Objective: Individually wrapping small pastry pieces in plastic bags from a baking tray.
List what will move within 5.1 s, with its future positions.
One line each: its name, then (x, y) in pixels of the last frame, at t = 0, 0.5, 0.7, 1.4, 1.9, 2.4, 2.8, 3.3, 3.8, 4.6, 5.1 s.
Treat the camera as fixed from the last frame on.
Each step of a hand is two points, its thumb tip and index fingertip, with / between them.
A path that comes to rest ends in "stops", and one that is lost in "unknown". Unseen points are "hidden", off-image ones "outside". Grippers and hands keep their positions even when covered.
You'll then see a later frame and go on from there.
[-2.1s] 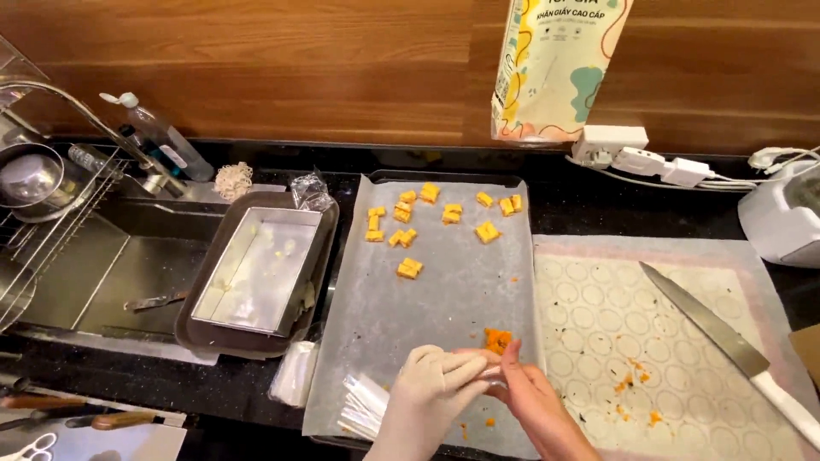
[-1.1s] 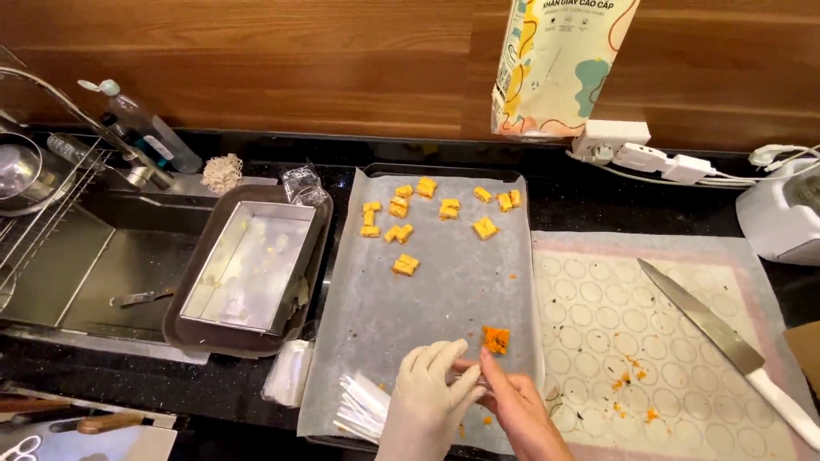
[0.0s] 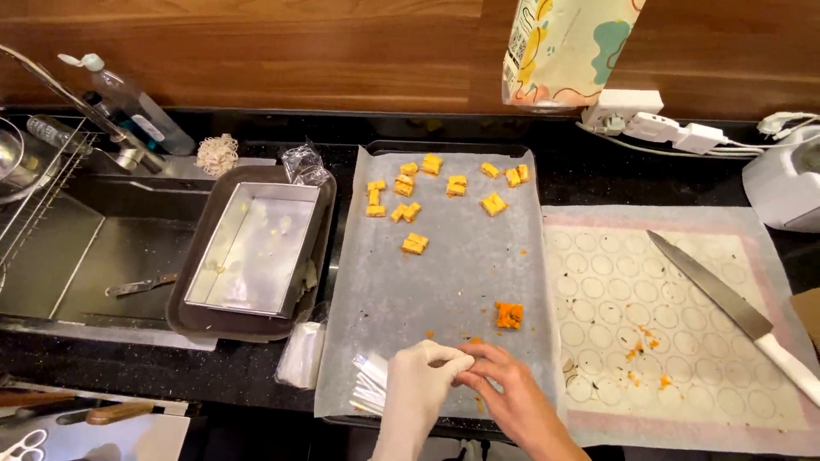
orange-topped pastry piece: (515, 316) (511, 315) (508, 315) (508, 328) (508, 342) (511, 339) (510, 338) (509, 338) (494, 322) (485, 323) (486, 342)
orange-topped pastry piece: (502, 315) (500, 315) (501, 313) (497, 334) (499, 346) (501, 349) stops
small clear plastic bag: (456, 362) (436, 346) (434, 342) (431, 343) (431, 347) (436, 349) (433, 353) (432, 351) (452, 344) (459, 334) (464, 341)
left hand: (466, 365)/(469, 371) (432, 338)/(441, 338) (429, 334)/(440, 335) (426, 337)/(435, 335) (425, 342)/(434, 339) (431, 344)/(441, 346) (428, 348)/(437, 352) (427, 346)/(438, 350) (447, 342)/(450, 353) (450, 341)/(455, 345) (455, 345)/(463, 349)
right hand: (461, 372)/(445, 377) (506, 332)/(506, 303) (501, 329)/(505, 301) (505, 343)/(508, 334) (515, 353)/(508, 333) (521, 356)/(505, 332) (525, 382)/(502, 332) (490, 358)/(494, 318) (488, 324)/(478, 318) (486, 335)/(479, 306) (488, 352)/(480, 334)

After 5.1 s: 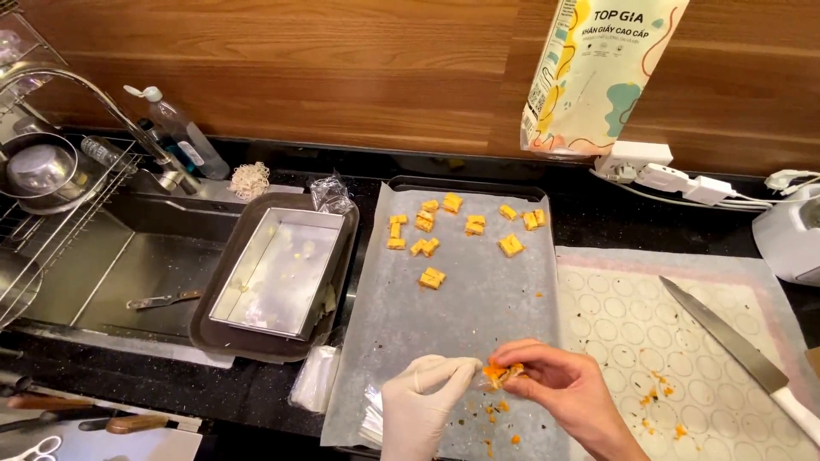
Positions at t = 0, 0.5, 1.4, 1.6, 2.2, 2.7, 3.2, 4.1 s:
orange-topped pastry piece: (502, 373) (499, 374) (487, 355) (483, 348) (500, 339) (502, 339) (501, 346) (514, 340)
small clear plastic bag: (480, 371) (481, 376) (475, 356) (471, 350) (485, 342) (489, 343) (491, 350) (492, 352)
left hand: (471, 375)/(479, 379) (461, 367)/(456, 395) (461, 359)/(462, 381) (464, 355)/(474, 359) (483, 356)/(479, 324) (487, 358)/(480, 331) (484, 364)/(491, 358) (473, 359)/(481, 366)
right hand: (504, 384)/(496, 365) (494, 383)/(485, 369) (495, 359)/(488, 337) (491, 352)/(491, 322) (511, 338)/(508, 332) (516, 337)/(512, 326) (512, 345)/(502, 327) (521, 345)/(519, 312)

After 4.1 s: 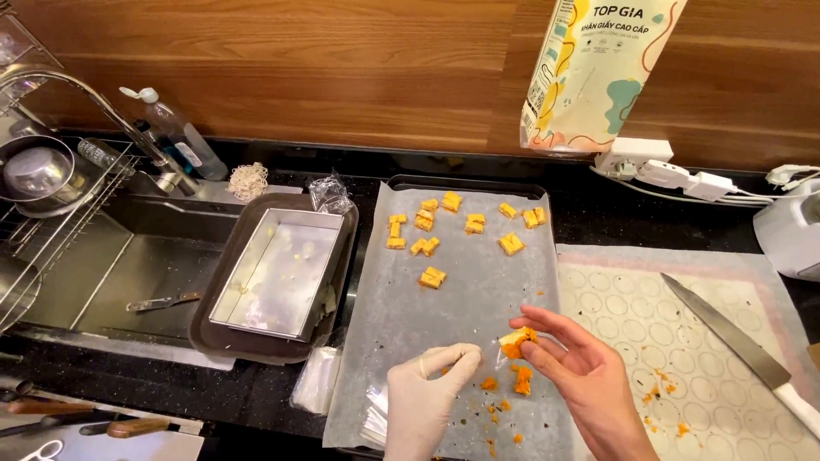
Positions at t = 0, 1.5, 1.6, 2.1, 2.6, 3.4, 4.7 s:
orange-topped pastry piece: (516, 342) (512, 357) (514, 356) (513, 354) (503, 364) (505, 348) (519, 334)
small clear plastic bag: (495, 355) (490, 361) (492, 360) (495, 360) (485, 365) (490, 354) (508, 337)
left hand: (476, 361)/(483, 369) (475, 364)/(484, 375) (474, 366)/(485, 374) (478, 368)/(489, 375) (471, 359)/(483, 370) (478, 354)/(489, 357) (510, 347)/(504, 322)
right hand: (524, 347)/(521, 314) (517, 365)/(512, 347) (517, 367)/(514, 349) (506, 357)/(511, 347) (515, 370)/(512, 360) (512, 358)/(511, 332) (549, 325)/(532, 338)

